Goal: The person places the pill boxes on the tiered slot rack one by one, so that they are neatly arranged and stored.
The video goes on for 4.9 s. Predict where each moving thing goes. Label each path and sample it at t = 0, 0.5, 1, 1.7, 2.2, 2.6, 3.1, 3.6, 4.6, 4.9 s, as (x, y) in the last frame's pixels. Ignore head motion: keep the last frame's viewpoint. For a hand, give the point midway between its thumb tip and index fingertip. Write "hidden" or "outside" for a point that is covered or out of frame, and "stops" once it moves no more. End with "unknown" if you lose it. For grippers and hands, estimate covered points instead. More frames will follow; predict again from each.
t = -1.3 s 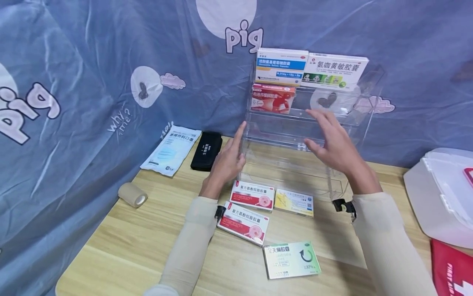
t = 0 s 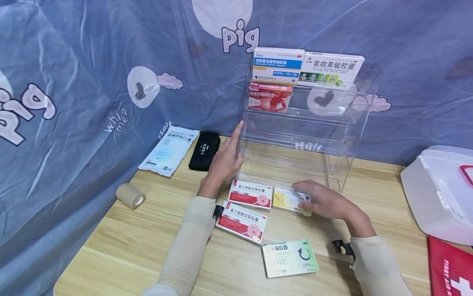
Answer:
yellow and white pill box: (292, 201) (292, 201) (292, 203) (293, 206) (293, 206) (293, 207) (290, 212) (288, 204) (318, 149) (336, 111)
right hand: (300, 198) (303, 207) (304, 210) (310, 212) (310, 214) (311, 217) (309, 213) (308, 201) (347, 148) (369, 109)

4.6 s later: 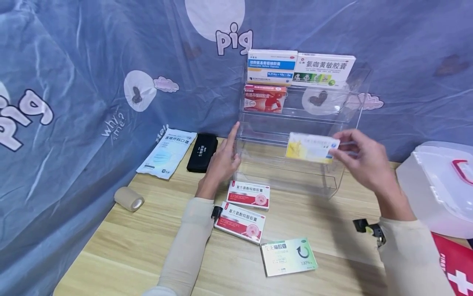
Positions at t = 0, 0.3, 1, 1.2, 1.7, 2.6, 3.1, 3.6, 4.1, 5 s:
yellow and white pill box: (313, 148) (329, 110) (328, 91) (317, 101) (305, 103) stops
right hand: (341, 146) (361, 108) (358, 83) (343, 92) (331, 94) (334, 98) (294, 140) (262, 187) (263, 198) (271, 201)

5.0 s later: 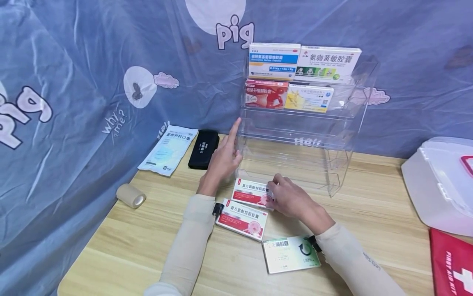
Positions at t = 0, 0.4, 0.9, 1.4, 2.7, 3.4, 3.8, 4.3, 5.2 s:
red and white pill box: (253, 194) (253, 196) (253, 200) (251, 196) (298, 113) (279, 122) (266, 122) stops
right hand: (273, 199) (275, 200) (273, 201) (273, 193) (327, 110) (306, 118) (293, 119) (290, 121) (279, 154)

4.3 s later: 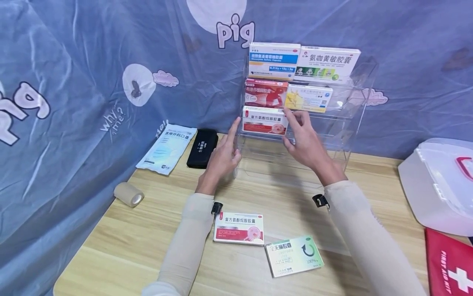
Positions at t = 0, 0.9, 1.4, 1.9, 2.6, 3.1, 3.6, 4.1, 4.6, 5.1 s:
red and white pill box: (239, 229) (239, 229) (239, 229) (239, 229) (239, 229) (242, 227) (244, 230) (248, 218) (270, 175) (322, 122)
right hand: (290, 121) (279, 154) (265, 216) (266, 237) (263, 236) (267, 233) (268, 229) (272, 209) (298, 170) (356, 122)

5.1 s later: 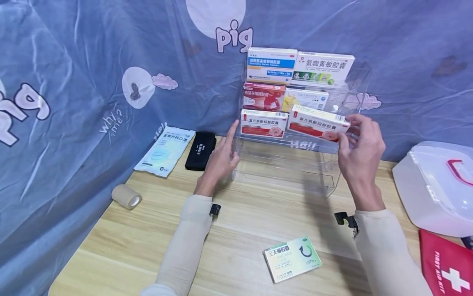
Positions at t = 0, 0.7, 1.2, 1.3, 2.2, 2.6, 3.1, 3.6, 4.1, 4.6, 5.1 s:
red and white pill box: (319, 124) (316, 119) (310, 129) stops
green and white pill box: (292, 260) (292, 260) (292, 260) (292, 260) (292, 260) (292, 260) (292, 260) (292, 260) (291, 262) (287, 260) (276, 223)
right hand: (351, 125) (349, 111) (341, 121) (340, 121) (341, 127) (340, 133) (322, 164) (311, 247) (306, 260) (304, 258) (296, 218)

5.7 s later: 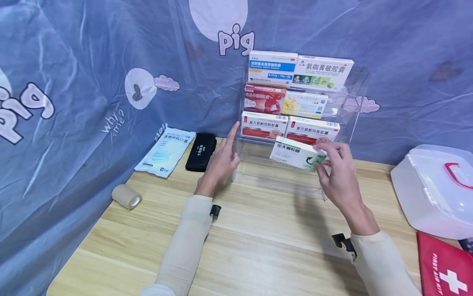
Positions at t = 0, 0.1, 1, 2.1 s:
green and white pill box: (298, 155) (300, 148) (269, 152) (259, 151)
right hand: (323, 157) (325, 152) (291, 150) (284, 155)

